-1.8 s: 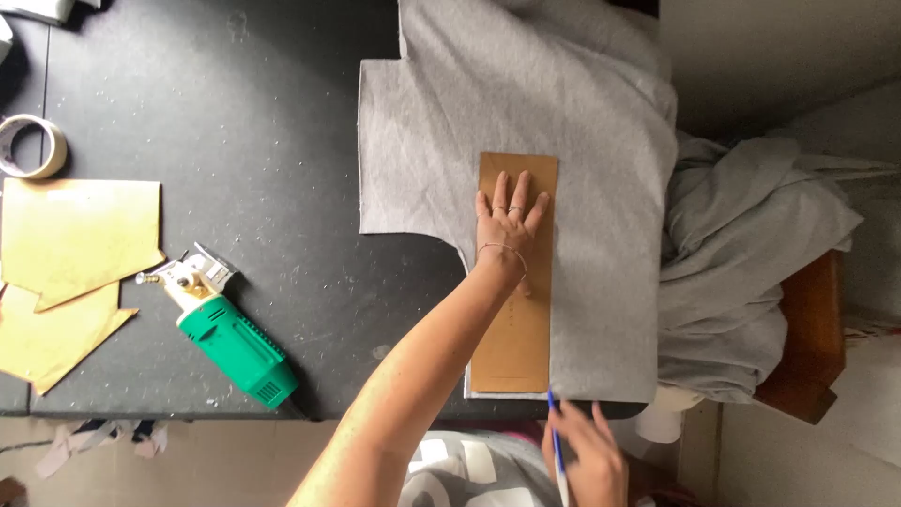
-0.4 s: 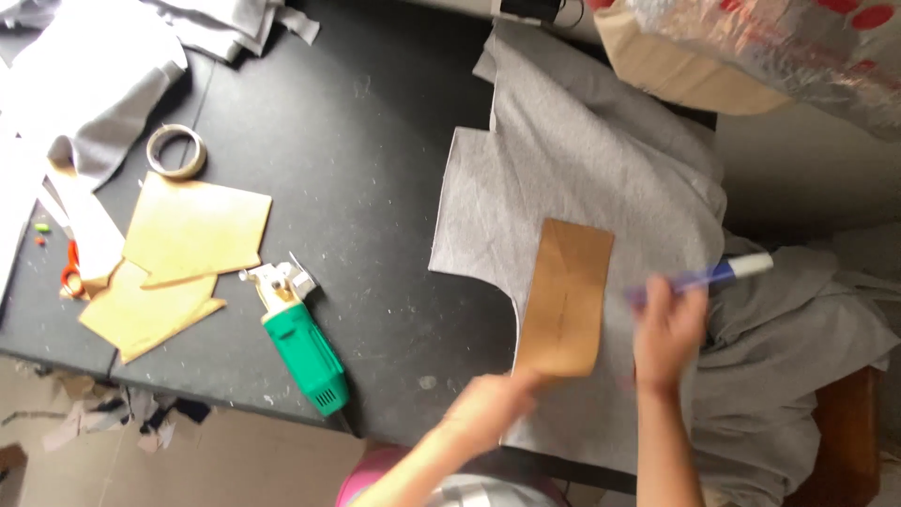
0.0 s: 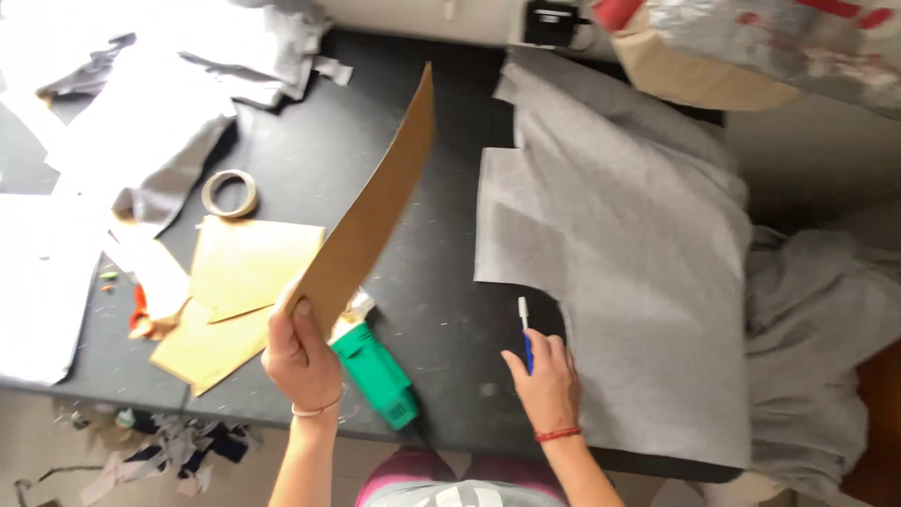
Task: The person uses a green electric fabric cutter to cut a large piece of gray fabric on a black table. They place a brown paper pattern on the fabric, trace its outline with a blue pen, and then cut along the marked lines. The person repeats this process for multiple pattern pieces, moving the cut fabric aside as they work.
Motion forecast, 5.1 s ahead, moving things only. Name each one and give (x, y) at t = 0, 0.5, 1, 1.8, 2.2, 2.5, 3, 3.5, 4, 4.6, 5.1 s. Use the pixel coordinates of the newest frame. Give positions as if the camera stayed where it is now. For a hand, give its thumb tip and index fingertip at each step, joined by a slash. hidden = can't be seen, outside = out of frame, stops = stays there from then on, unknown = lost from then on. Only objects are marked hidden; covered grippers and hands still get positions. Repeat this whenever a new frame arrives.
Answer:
long rectangular brown paper pattern: (369, 214) (325, 234) (395, 285) stops
green electric fabric cutter: (369, 363) (360, 350) outside outside (690, 446) (688, 394) (692, 314) (730, 276) (719, 237) (657, 217) (774, 372)
left hand: (298, 310)/(297, 288) (297, 315)/(319, 306) (475, 418)/(494, 401) (639, 446)/(657, 447) (641, 448)/(649, 447) (644, 445)/(645, 445) (643, 441)/(646, 441) (633, 433)/(637, 433) (625, 435)/(630, 436) (629, 435)/(628, 434) (635, 450)/(634, 439)
right hand: (507, 355)/(527, 332) (361, 381)/(377, 339) outside outside/(700, 500) (675, 451)/(685, 438) (661, 397)/(684, 385) (675, 315)/(684, 314) (726, 293)/(722, 277) (738, 259)/(723, 244) (671, 241)/(663, 225) (767, 397)/(754, 372)

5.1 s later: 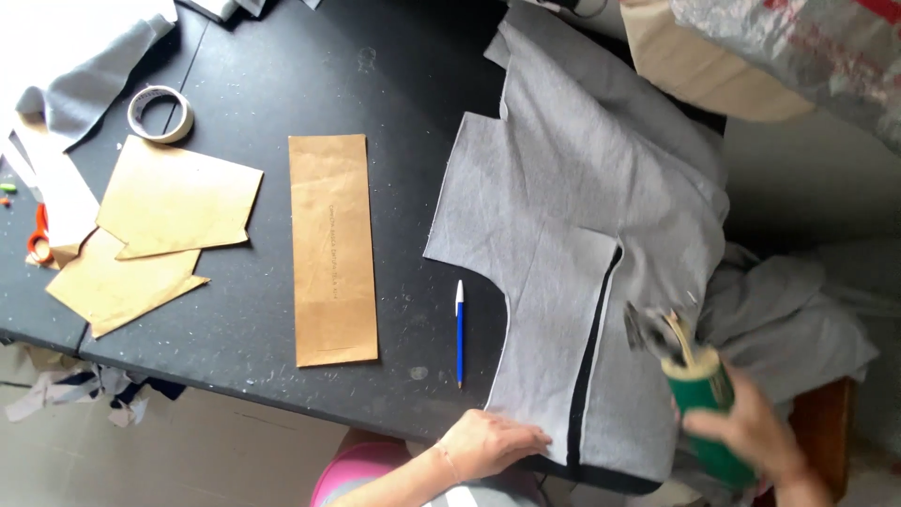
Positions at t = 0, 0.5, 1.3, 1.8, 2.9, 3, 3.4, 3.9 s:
green electric fabric cutter: (700, 394) outside (475, 503) (480, 477) (496, 408) (499, 395) (509, 354) (525, 300)
left hand: (541, 455)/(543, 444) (460, 330)/(471, 332) (448, 384)/(439, 396) (446, 400)/(439, 407) (450, 421)/(441, 419) (448, 421)/(439, 421) (443, 428)/(438, 423) (442, 432)/(437, 427)
right hand: (685, 420)/(679, 392) outside (449, 499)/(487, 488) (453, 477)/(477, 475) (471, 404)/(488, 406) (474, 391)/(489, 395) (486, 350)/(496, 358) (501, 299)/(507, 311)

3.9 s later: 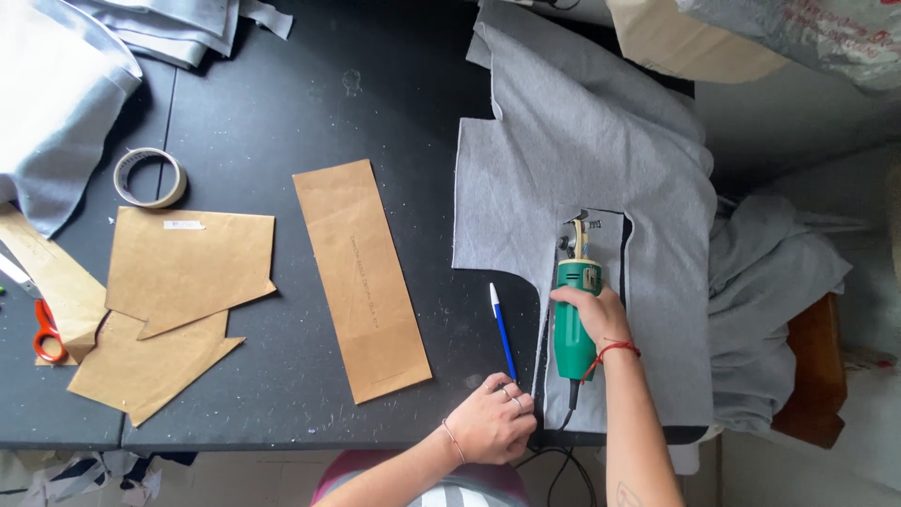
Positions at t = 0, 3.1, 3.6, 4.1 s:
green electric fabric cutter: (577, 290) hidden hidden (543, 340)
rectangular gray fabric piece: (605, 268) (10, 43) (19, 96) (19, 96)
left hand: (526, 431)/(520, 428) outside (293, 368)/(311, 350) (269, 340)/(286, 325)

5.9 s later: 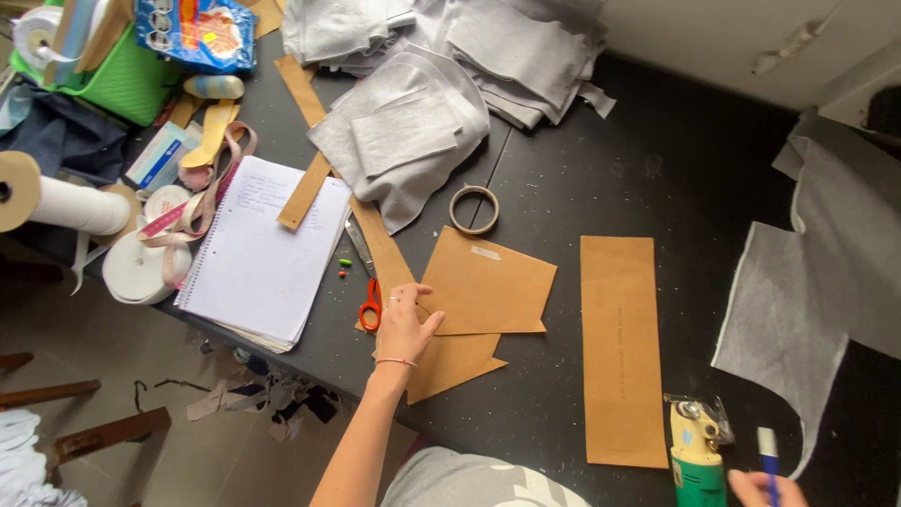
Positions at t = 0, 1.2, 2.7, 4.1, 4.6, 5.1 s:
long rectangular brown paper pattern: (622, 349) (622, 349) (629, 330) (532, 251) stops
blue pen with white cap: hidden (716, 416) (820, 473) outside outside outside
green electric fabric cutter: (697, 468) (690, 436) (735, 451) (575, 361) stops
large gray fabric: (838, 282) (838, 282) (838, 282) (842, 314) (783, 348) (814, 372)
notched brown paper pattern with white label: (487, 286) (481, 281) (572, 275) stops
left hand: (439, 316)/(429, 297) (418, 293)/(417, 289) (633, 411)/(651, 336) (795, 248)/(773, 240) (676, 163)/(664, 159) outside

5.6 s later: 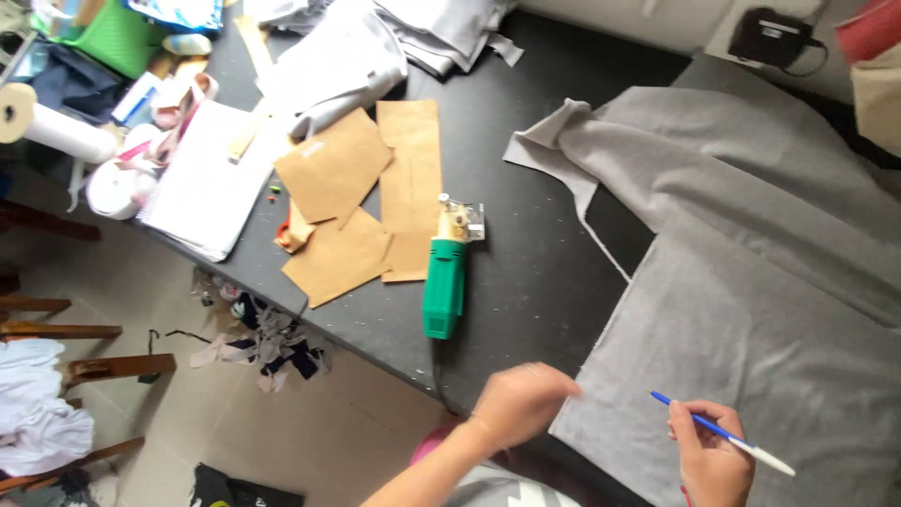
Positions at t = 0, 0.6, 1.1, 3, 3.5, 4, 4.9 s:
long rectangular brown paper pattern: (411, 187) (411, 187) (398, 176) hidden hidden outside hidden
blue pen with white cap: (721, 432) (536, 356) (489, 324) hidden hidden outside outside
notched brown paper pattern with white label: (335, 165) (322, 162) (315, 169) (370, 292) (370, 311) outside outside
smaller notched brown paper pattern: (338, 258) (338, 258) (338, 258) (349, 227) (331, 246) (389, 269) (534, 328)
left hand: (545, 397)/(575, 394) (399, 188)/(387, 186) (388, 183)/(375, 160) (337, 280)/(322, 274) (327, 299)/(321, 296) outside (490, 393)/(490, 394)
right hand: (680, 403)/(685, 406) (519, 346)/(512, 344) (468, 306)/(465, 301) unknown

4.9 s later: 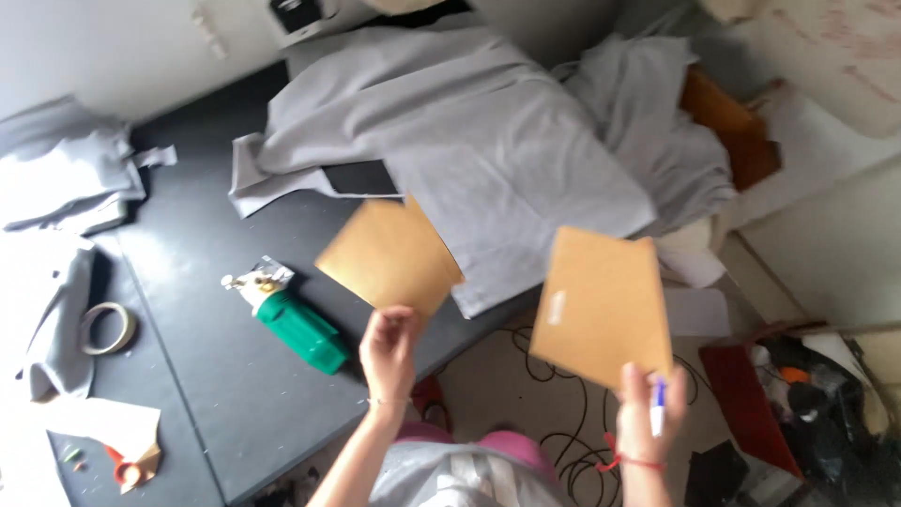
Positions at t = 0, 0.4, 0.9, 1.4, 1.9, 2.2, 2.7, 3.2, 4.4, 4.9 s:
blue pen with white cap: (657, 404) (621, 234) (518, 193) (544, 171) (562, 199) (551, 210) (547, 208) (543, 187) (474, 179) (537, 196)
notched brown paper pattern with white label: (602, 307) (539, 241) (503, 247) (512, 236) (502, 237) (498, 248) (496, 243) (497, 241) (498, 253) (495, 250)
smaller notched brown paper pattern: (391, 258) (337, 241) (344, 252) stops
left hand: (412, 318)/(411, 318) (367, 288)/(357, 282) (415, 296)/(423, 280) (517, 254)/(503, 221) (478, 259)/(449, 254) (471, 284)/(450, 273) (490, 270)/(490, 258) (516, 272)/(505, 257) (517, 278)/(483, 230) (516, 276)/(479, 219)
right hand: (633, 368)/(648, 376) (592, 237)/(609, 214) (516, 200)/(504, 190) (534, 187)/(527, 174) (543, 223)/(552, 205) (531, 230)/(538, 208) (526, 226)/(535, 208) (532, 183)/(515, 175) (455, 200)/(456, 194) (512, 207)/(510, 202)

